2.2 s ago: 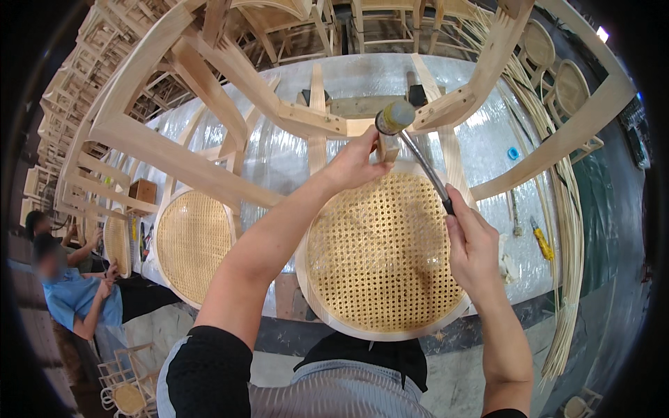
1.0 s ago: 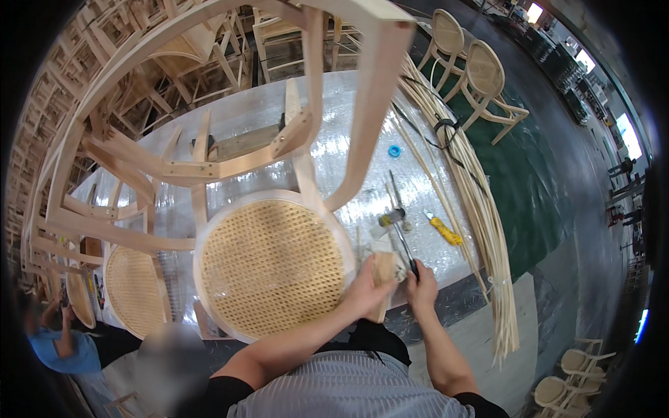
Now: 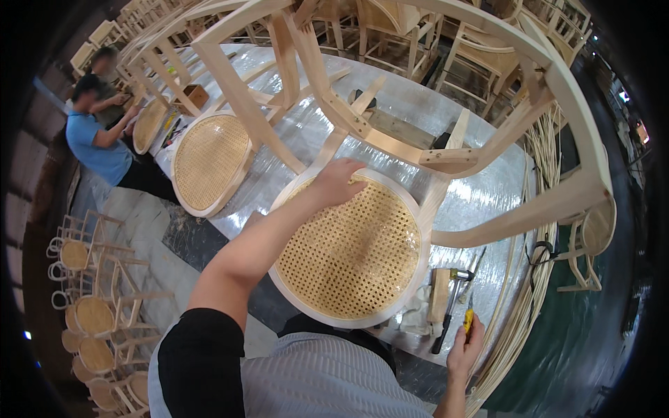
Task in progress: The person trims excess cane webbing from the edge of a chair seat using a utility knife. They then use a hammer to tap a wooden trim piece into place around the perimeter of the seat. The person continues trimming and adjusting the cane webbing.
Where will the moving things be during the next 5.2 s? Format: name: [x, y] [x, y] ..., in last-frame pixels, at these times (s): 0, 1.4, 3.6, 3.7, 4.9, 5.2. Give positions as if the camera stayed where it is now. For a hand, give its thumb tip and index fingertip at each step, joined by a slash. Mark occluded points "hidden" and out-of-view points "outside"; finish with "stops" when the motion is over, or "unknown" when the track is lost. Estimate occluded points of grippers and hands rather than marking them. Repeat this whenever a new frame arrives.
yellow utility knife: [468, 320] [399, 197] [402, 189] stops
left hand: [365, 186]/[363, 166] [372, 178]/[380, 178] stops
right hand: [462, 327]/[472, 313] [405, 209]/[405, 192] [407, 195]/[409, 190] [407, 195]/[408, 191] [408, 193]/[408, 187] [407, 191]/[407, 184]

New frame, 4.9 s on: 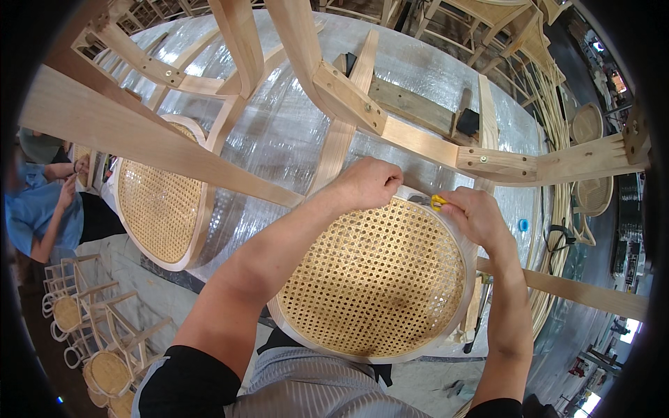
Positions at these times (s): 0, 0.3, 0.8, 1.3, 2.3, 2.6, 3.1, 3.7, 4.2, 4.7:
yellow utility knife: [440, 202] [441, 200] [440, 199] [440, 203] [472, 190] [482, 194] [434, 222] [428, 221] stops
left hand: [397, 182]/[397, 182] [397, 183]/[397, 182] [398, 184]/[398, 183] [397, 185]/[398, 183] [402, 188]/[402, 178] [405, 170]/[400, 166] [397, 186]/[399, 182] [394, 195]/[399, 182] stops
right hand: [444, 208]/[442, 197] [443, 205]/[439, 193] [443, 205]/[440, 193] [443, 207]/[439, 195] [471, 192]/[467, 184] [482, 197]/[484, 177] [439, 234]/[434, 210] [432, 231]/[427, 209] stops

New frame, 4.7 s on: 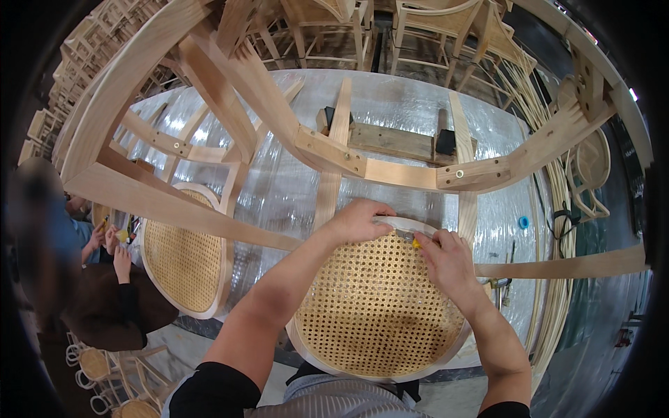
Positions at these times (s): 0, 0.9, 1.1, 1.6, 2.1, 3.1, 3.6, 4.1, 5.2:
yellow utility knife: [419, 243] [417, 244] [417, 243] [417, 244] [417, 242] [439, 229] [460, 222] [472, 233] [424, 241]
left hand: [389, 229]/[391, 215] [390, 232]/[392, 215] [391, 233]/[392, 216] [392, 233]/[392, 217] [393, 234]/[392, 216] [395, 234]/[393, 217] [387, 209]/[383, 209] [391, 209]/[386, 203] [393, 231]/[393, 217]
right hand: [424, 254]/[417, 233] [422, 256]/[417, 235] [421, 256]/[417, 235] [421, 256]/[416, 235] [428, 253]/[417, 233] [443, 238]/[436, 220] [467, 230]/[463, 214] [471, 237]/[469, 222] [430, 249]/[425, 235]

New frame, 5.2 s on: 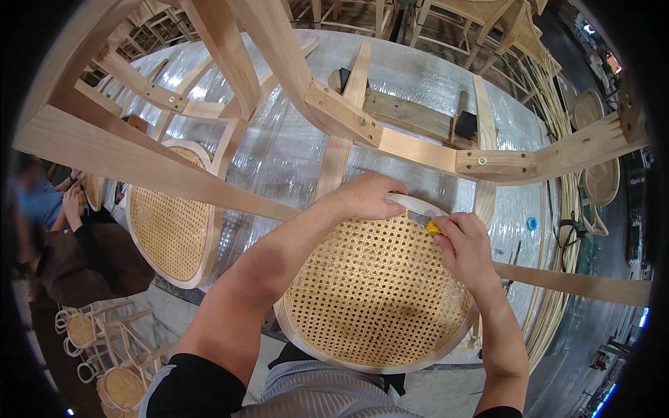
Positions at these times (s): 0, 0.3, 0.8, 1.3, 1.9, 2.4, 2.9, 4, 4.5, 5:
yellow utility knife: [435, 227] [435, 225] [436, 224] [435, 222] [435, 222] [459, 212] [450, 218] [441, 210] stops
right hand: [440, 237]/[437, 220] [440, 235]/[437, 218] [441, 235]/[437, 218] [441, 233]/[437, 216] [442, 232]/[438, 213] [459, 221]/[458, 202] [455, 226]/[450, 209] [448, 216]/[444, 206] stops

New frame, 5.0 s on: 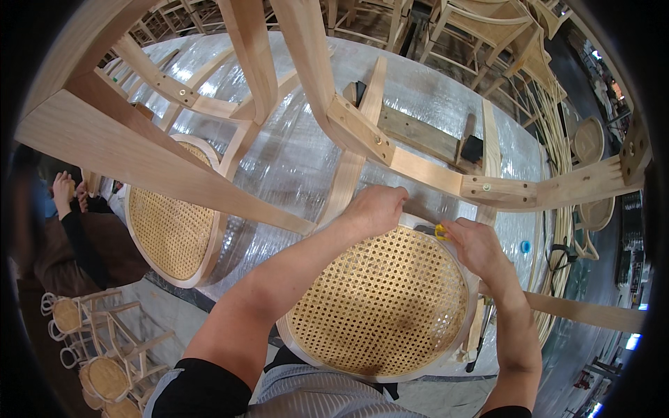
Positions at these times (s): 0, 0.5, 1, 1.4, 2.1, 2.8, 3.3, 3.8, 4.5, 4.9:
yellow utility knife: [442, 231] [446, 230] [443, 229] [480, 225] [426, 260] [407, 256] stops
left hand: [399, 201]/[401, 199] [402, 203]/[403, 202] [403, 206]/[402, 204] [414, 218]/[403, 215] [404, 203]/[398, 202] [404, 229]/[413, 207] [406, 232]/[415, 210] stops
right hand: [450, 236]/[445, 226] [453, 235]/[448, 225] [449, 234]/[446, 223] [485, 226]/[479, 213] [423, 272]/[433, 245] [402, 268]/[416, 246] stops

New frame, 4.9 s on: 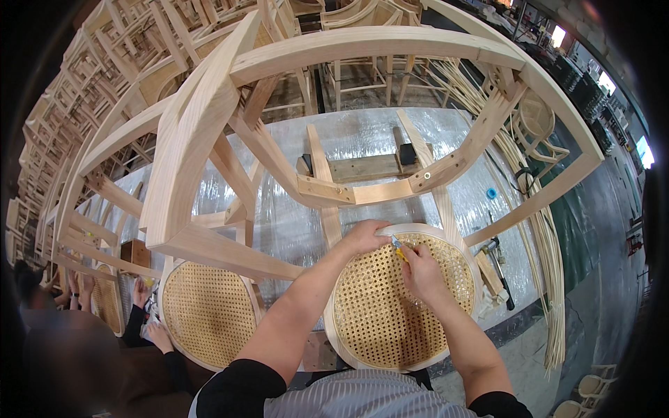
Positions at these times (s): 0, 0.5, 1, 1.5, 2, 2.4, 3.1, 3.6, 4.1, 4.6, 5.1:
yellow utility knife: [401, 254] [401, 252] [404, 252] [406, 252] [428, 259] [432, 281] [429, 292] [433, 289] [426, 295] [455, 256] [447, 214]
left hand: [392, 241]/[391, 224] [393, 241]/[391, 224] [393, 241]/[392, 224] [394, 241]/[392, 225] [398, 236]/[393, 229] [394, 233]/[395, 227] [362, 245]/[374, 230] [376, 232]/[364, 216] [386, 235]/[380, 228] [386, 235]/[385, 231] [370, 221]/[365, 214]
right hand: [406, 264]/[404, 246] [407, 262]/[405, 244] [409, 261]/[406, 243] [412, 261]/[407, 244] [429, 270]/[428, 249] [437, 272]/[436, 260] [433, 282]/[428, 283] [437, 282]/[432, 281] [430, 289]/[425, 287] [455, 253]/[451, 245] [447, 215]/[444, 206]

